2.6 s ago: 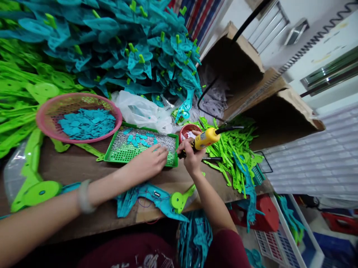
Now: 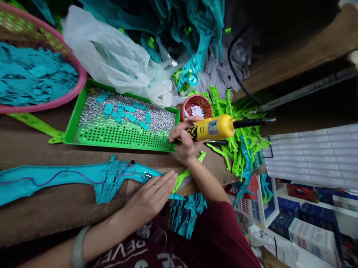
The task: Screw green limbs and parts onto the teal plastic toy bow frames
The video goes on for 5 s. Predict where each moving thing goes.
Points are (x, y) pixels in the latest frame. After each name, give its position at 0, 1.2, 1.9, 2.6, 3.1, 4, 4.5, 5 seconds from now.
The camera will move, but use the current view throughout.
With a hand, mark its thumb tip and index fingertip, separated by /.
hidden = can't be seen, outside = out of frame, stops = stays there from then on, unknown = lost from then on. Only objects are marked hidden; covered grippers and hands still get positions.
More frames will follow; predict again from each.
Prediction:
yellow electric screwdriver: (208, 129) (234, 186) (206, 123) (222, 130) (248, 169) (169, 91) (121, 65) (121, 65)
teal bow frame with wires and green limbs: (110, 179) (102, 185) (109, 181) (104, 187) (101, 190) (104, 189) (113, 176) (109, 170)
left hand: (166, 191)/(178, 180) (161, 200)/(174, 186) (164, 196)/(176, 184) (163, 202)/(175, 188) (159, 208)/(173, 194) (152, 212)/(159, 197) (108, 182)/(115, 165) (102, 197)/(120, 186)
right hand: (185, 129)/(193, 119) (207, 179)/(211, 172) (177, 123)/(185, 113) (196, 131)/(202, 119) (229, 158)/(237, 159) (140, 107)/(151, 93) (134, 171)/(134, 166) (126, 170)/(124, 172)

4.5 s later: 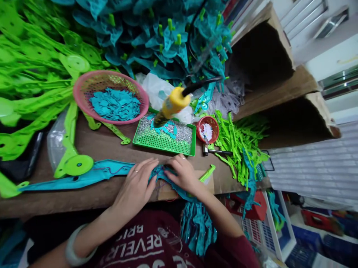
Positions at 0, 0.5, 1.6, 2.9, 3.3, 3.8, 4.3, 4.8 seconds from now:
yellow electric screwdriver: (172, 106) (172, 106) (171, 54) (151, 55) (142, 71) (127, 69) (129, 84) (161, 92)
left hand: (155, 175)/(160, 163) (149, 186)/(162, 178) (195, 95)/(184, 95) (164, 90)/(157, 84) (150, 102)/(143, 92) (152, 112)/(146, 103) (142, 116)/(134, 105) (142, 188)/(148, 180)
right hand: (168, 170)/(167, 167) (163, 168)/(162, 171) (180, 122)/(177, 128) (149, 143)/(153, 126) (160, 121)/(163, 117) (139, 121)/(139, 120) (168, 134)/(168, 125) (170, 169)/(169, 167)

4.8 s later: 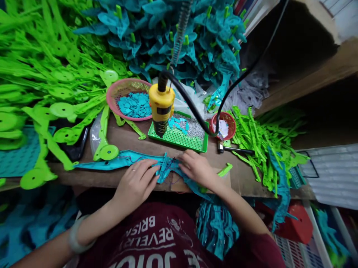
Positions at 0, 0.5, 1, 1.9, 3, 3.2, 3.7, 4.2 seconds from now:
teal bow frame with wires and green limbs: (165, 166) (167, 165) (167, 163) (169, 169) stops
left hand: (155, 177)/(160, 170) (163, 178)/(170, 169) (163, 182)/(173, 173) (168, 168)/(169, 169) (171, 172)/(176, 173) (174, 173)/(173, 173) (175, 175)/(178, 175) (173, 178)/(178, 175)
right hand: (182, 163)/(181, 161) (175, 160)/(174, 163) (175, 171)/(173, 165) (183, 191)/(176, 187) (186, 182)/(183, 181) (186, 176)/(186, 178) (191, 172)/(189, 174) (184, 167)/(185, 170)

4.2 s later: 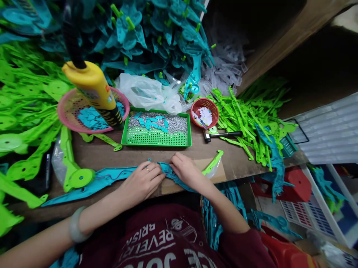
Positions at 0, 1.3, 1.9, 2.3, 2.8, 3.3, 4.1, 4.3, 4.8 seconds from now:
teal bow frame with wires and green limbs: (161, 169) (163, 171) (161, 170) (161, 171) (158, 171) (150, 171) (154, 169) stops
left hand: (160, 180)/(166, 175) (163, 176)/(167, 173) (160, 176)/(166, 173) (160, 177)/(166, 173) (160, 179)/(168, 173) (151, 180)/(160, 170) (150, 186)/(162, 174) (150, 187)/(159, 178) (156, 183)/(162, 175)
right hand: (171, 164)/(173, 168) (186, 177)/(181, 176) (186, 179)/(182, 175) (185, 185)/(181, 178) (181, 187)/(182, 186) (187, 186)/(182, 181) (157, 166)/(160, 167) (162, 170)/(162, 170) (172, 164)/(170, 164)

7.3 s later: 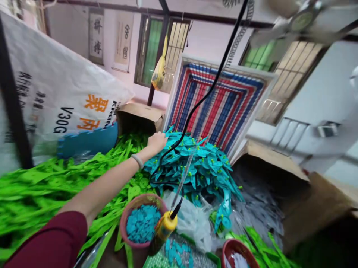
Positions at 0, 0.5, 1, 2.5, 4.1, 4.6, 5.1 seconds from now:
teal bow cover shell: hidden hidden (143, 117) outside hidden hidden outside

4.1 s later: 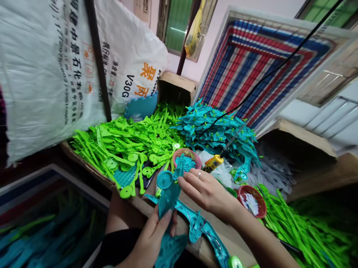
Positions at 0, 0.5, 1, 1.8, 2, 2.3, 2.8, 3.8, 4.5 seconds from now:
yellow electric screwdriver: (213, 163) (213, 163) (213, 163) (213, 163) (213, 163) (213, 163) (213, 163) (215, 161) (213, 172)
teal bow frame with wires and green limbs: (197, 226) (197, 226) (197, 226) (197, 226) (197, 226) (188, 234) (190, 241) (200, 239) (197, 231)
teal bow cover shell: (168, 223) (175, 221) (194, 205) (195, 216) (192, 218) (190, 222) (190, 230) (200, 236) (199, 236)
left hand: (170, 210)/(174, 218) (164, 180)/(171, 182) (182, 205)/(180, 203) (188, 256)/(192, 253) (187, 259)/(193, 255) (188, 253)/(197, 239) (187, 251)/(197, 227) (202, 261)/(210, 245) (206, 262)/(210, 243)
right hand: (185, 188)/(179, 184) (193, 233)/(195, 204) (218, 233)/(215, 210) (222, 240)/(216, 218) (220, 250)/(214, 222) (213, 262)/(213, 241) outside/(213, 247) (206, 171)/(204, 165) (202, 175)/(207, 174)

